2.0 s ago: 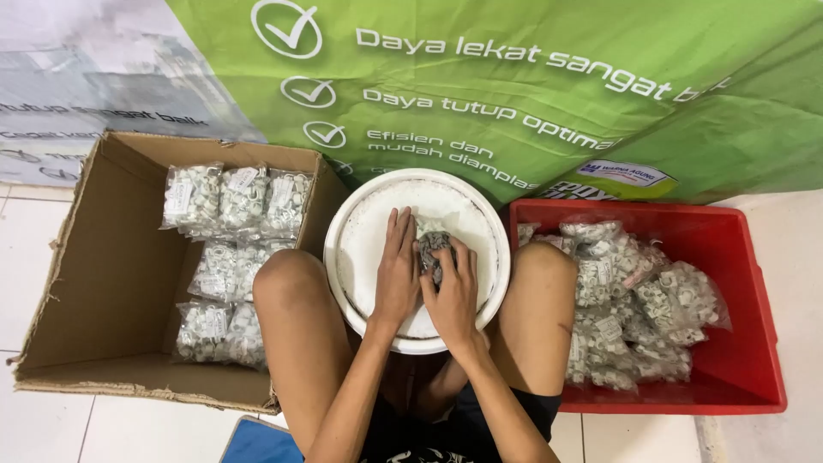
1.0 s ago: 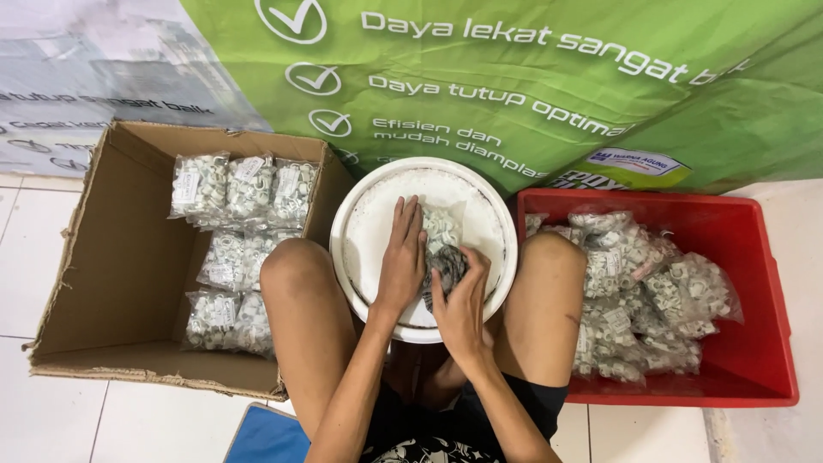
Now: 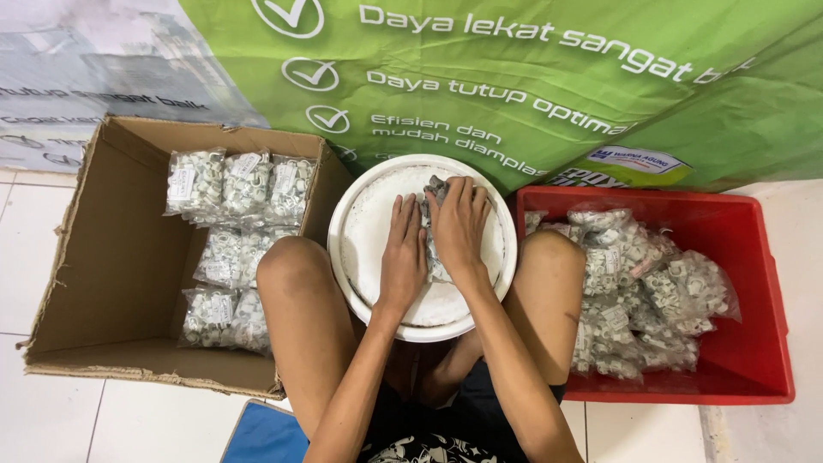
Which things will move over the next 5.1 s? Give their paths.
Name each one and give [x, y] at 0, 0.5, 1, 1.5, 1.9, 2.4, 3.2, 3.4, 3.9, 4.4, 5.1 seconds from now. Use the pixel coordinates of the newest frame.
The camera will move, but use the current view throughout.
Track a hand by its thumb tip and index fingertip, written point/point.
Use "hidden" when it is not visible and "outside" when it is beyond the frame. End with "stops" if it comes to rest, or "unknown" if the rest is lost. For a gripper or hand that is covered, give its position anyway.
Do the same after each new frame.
crumpled gray rag: [444, 198] [444, 229] [448, 259] [454, 288] [443, 263] [441, 205] [440, 231] [443, 247] [446, 259] [443, 222] [444, 239]
right hand: [428, 193]/[446, 189] [440, 228]/[453, 221] [446, 257]/[459, 251] [446, 285]/[460, 275] [436, 254]/[445, 248] [429, 203]/[440, 192] [426, 257]/[442, 222] [434, 289]/[443, 241] [442, 283]/[445, 246] [434, 223]/[451, 211] [437, 262]/[445, 230]

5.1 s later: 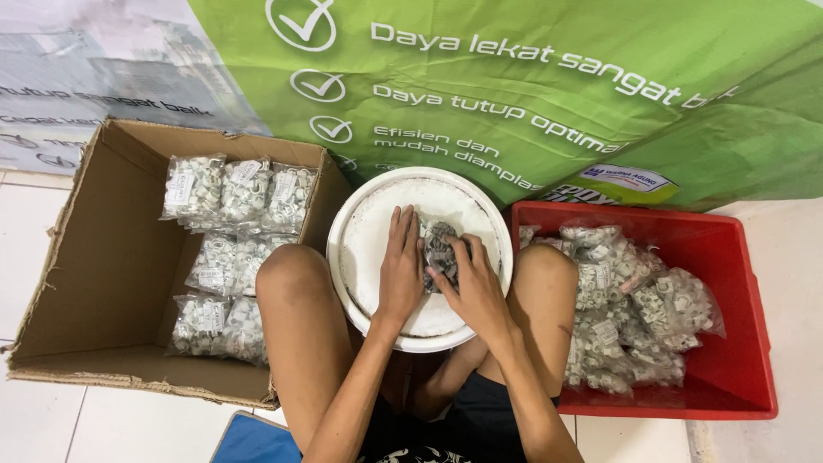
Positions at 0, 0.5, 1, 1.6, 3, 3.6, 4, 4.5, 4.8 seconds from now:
crumpled gray rag: [442, 250] [441, 280] [442, 224] [442, 227] [437, 215] [439, 270] stops
right hand: [435, 272]/[443, 241] [446, 309]/[440, 267] [447, 242]/[446, 211] [443, 247]/[450, 218] [436, 230]/[445, 204] [442, 294]/[448, 262] stops

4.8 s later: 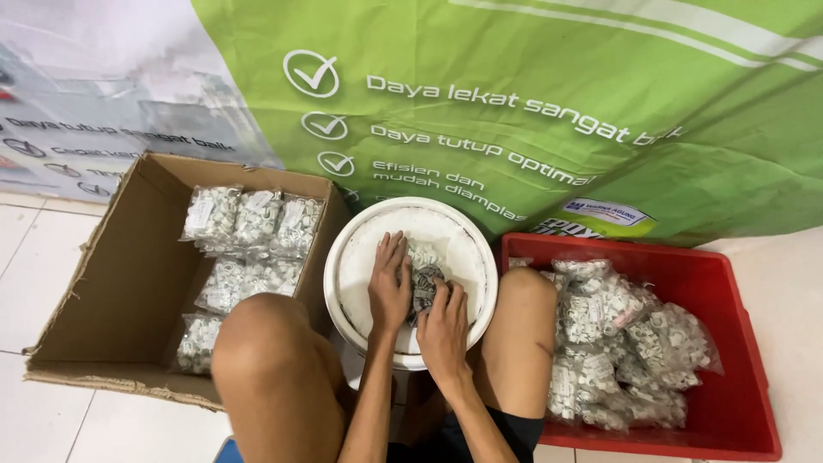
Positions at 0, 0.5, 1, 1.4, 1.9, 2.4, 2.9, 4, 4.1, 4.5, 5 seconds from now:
crumpled gray rag: [430, 288] [429, 283] [424, 252] [426, 270] [428, 307] [428, 253] [428, 268] [428, 268] [428, 264] [430, 287] [428, 273]
right hand: [425, 313]/[434, 282] [426, 306]/[430, 275] [422, 269]/[422, 241] [431, 289]/[427, 259] [440, 327]/[422, 294] [427, 268]/[422, 239] [418, 301]/[418, 253] [429, 290]/[423, 256] [427, 287]/[423, 255] [427, 309]/[424, 272] [424, 293]/[424, 259]

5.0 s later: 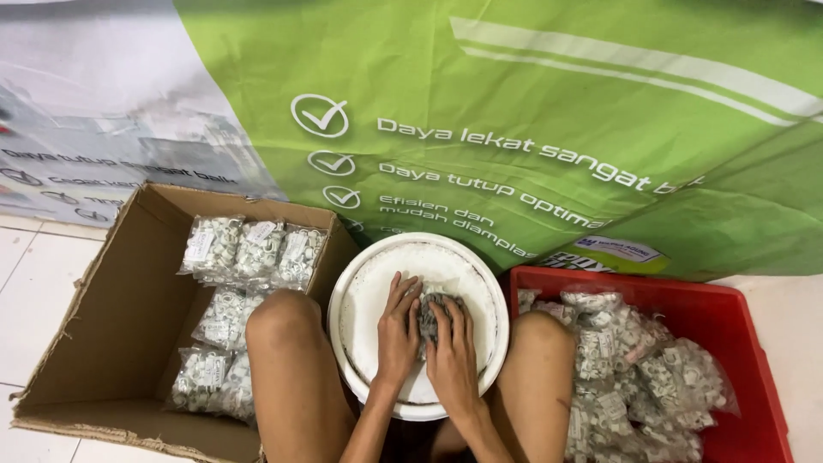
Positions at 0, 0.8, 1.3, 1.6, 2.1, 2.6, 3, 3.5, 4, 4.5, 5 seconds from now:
crumpled gray rag: [436, 316] [434, 297] [439, 330] [441, 353] [434, 309] [435, 316] [438, 350] [426, 318] [431, 305] [438, 351] [431, 299]
clear bag of small white parts: [431, 310] [424, 315] [432, 309] [435, 316] [427, 326] [430, 310] [435, 315] [428, 310] [422, 317] [434, 313] [421, 318]
right hand: [431, 337]/[432, 303] [428, 317]/[429, 285] [439, 354]/[431, 318] [442, 383]/[433, 341] [438, 332]/[429, 291] [437, 343]/[432, 300] [435, 380]/[432, 335] [428, 342]/[424, 301] [432, 330]/[427, 292] [434, 382]/[430, 338] [432, 319]/[429, 282]

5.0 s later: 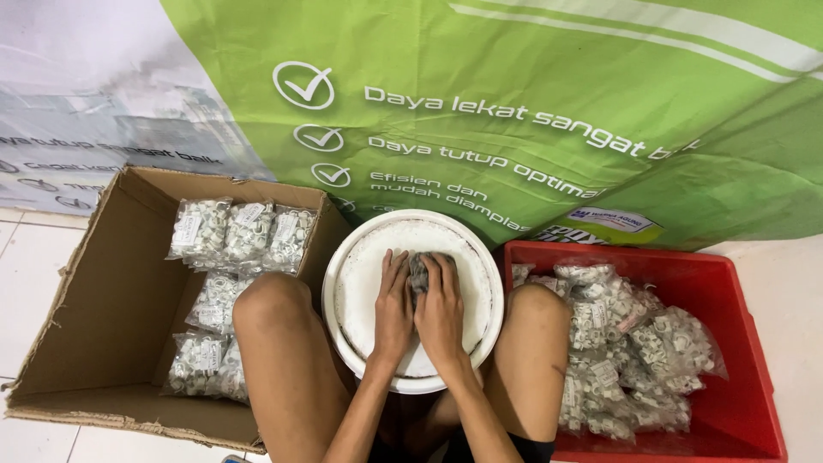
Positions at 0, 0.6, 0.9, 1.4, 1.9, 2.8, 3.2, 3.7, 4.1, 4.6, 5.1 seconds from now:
crumpled gray rag: [426, 274] [431, 302] [438, 328] [427, 302] [424, 265] [438, 330] [432, 308] [427, 288] [437, 316] [434, 285] [424, 266]
clear bag of small white parts: [417, 293] [427, 283] [430, 287] [426, 281] [415, 285] [432, 285] [429, 282] [423, 279] [429, 281] [424, 285] [418, 287]
left hand: [411, 280]/[414, 257] [406, 278]/[409, 255] [408, 278]/[411, 255] [400, 302]/[412, 253] [410, 277]/[410, 256] [409, 275]/[413, 254] [396, 277]/[408, 249] [394, 275]/[410, 256] [409, 276]/[407, 254] stops
right hand: [428, 293]/[423, 257] [435, 328]/[423, 291] [443, 357]/[429, 315] [436, 330]/[424, 285] [427, 286]/[422, 250] [440, 363]/[430, 318] [434, 335]/[421, 296] [425, 311]/[418, 273] [430, 341]/[429, 301] [433, 305]/[433, 269] [421, 279]/[422, 250]

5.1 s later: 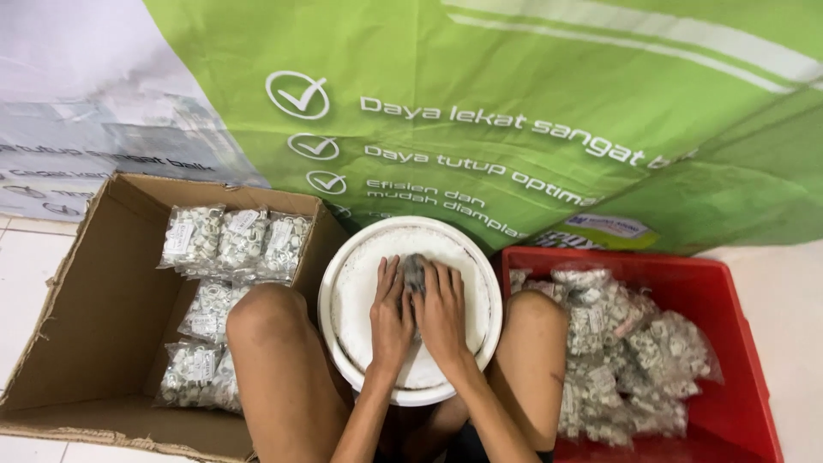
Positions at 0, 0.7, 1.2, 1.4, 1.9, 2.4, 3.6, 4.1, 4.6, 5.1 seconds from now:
crumpled gray rag: [420, 275] [432, 315] [433, 267] [431, 259] [431, 293] [467, 346] [444, 283] [429, 256] [435, 296] [435, 333]
clear bag of small white parts: [414, 297] [425, 293] [424, 298] [424, 298] [422, 301] [428, 300] [413, 319] [428, 290] stops
left hand: [409, 288]/[404, 263] [408, 289]/[409, 262] [411, 287]/[411, 267] [411, 287]/[411, 268] [408, 284]/[408, 266] [407, 285]/[409, 264] [406, 353]/[394, 315] [425, 308]/[413, 271] [421, 311]/[409, 274] [416, 312]/[407, 275]
right hand: [417, 289]/[419, 260] [430, 338]/[437, 299] [433, 284]/[435, 251] [428, 272]/[433, 244] [433, 317]/[435, 283] [461, 351]/[472, 332] [449, 304]/[425, 276] [436, 273]/[426, 240] [449, 323]/[430, 284] [450, 363]/[429, 319]

